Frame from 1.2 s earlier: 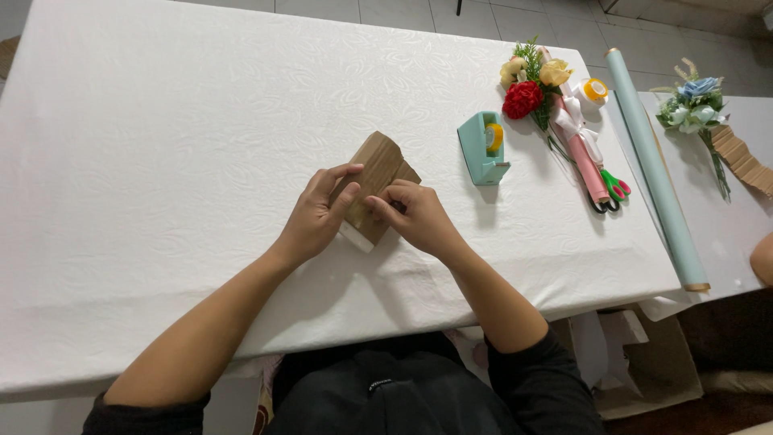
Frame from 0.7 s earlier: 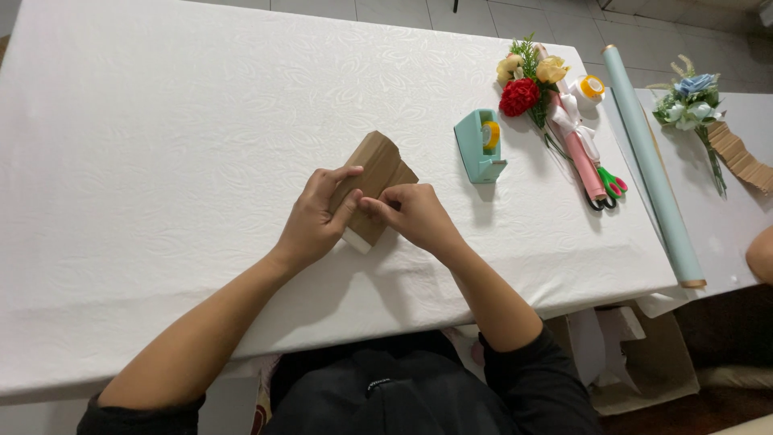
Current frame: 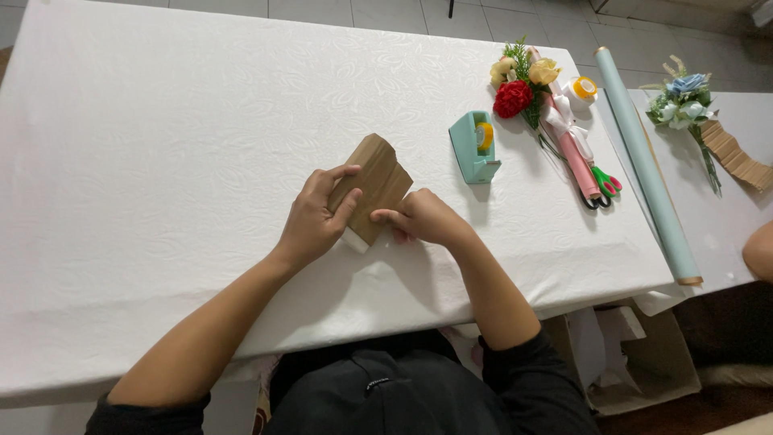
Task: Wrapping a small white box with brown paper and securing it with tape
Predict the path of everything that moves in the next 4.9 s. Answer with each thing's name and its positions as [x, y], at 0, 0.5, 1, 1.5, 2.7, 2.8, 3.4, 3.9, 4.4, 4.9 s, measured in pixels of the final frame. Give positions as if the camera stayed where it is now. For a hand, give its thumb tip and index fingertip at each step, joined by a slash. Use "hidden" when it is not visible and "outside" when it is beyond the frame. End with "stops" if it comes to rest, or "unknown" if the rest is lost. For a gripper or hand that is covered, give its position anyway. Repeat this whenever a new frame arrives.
small white box wrapped in brown paper: [372, 190] [360, 191] [370, 205] [363, 202] [341, 179] [344, 182] [328, 172] [333, 177] [344, 183] [344, 185]
left hand: [358, 193]/[356, 166] [363, 199]/[335, 171] [375, 224]/[352, 189] [364, 213]/[345, 181] [348, 196]/[329, 174] [352, 198]/[332, 176] [333, 163]/[322, 156] [337, 169]/[321, 161] [349, 182]/[331, 172] [352, 185]/[333, 175]
right hand: [373, 212]/[401, 239] [370, 207]/[379, 173] [380, 201]/[394, 151] [355, 232]/[377, 179] [352, 161]/[361, 149] [356, 162]/[368, 155] [487, 149]/[494, 160] [495, 147]/[483, 157] [495, 146]/[485, 154] [511, 146]/[501, 155]

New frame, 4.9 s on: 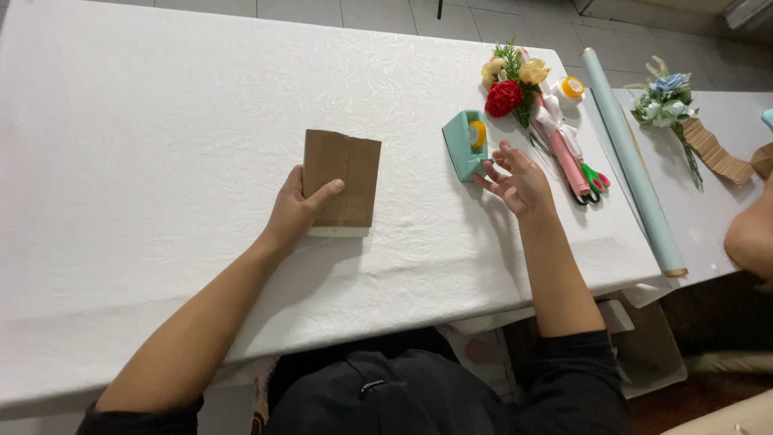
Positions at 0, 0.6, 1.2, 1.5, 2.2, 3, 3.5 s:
small white box wrapped in brown paper: [341, 182] [340, 181] [340, 181] [346, 186] [349, 185] [360, 191] [346, 182]
right hand: [503, 142]/[493, 152] [494, 166]/[491, 176] [453, 201]/[453, 210] [368, 202]/[373, 206] [356, 196]/[364, 201] [359, 203]/[369, 190] [371, 202]/[360, 177]

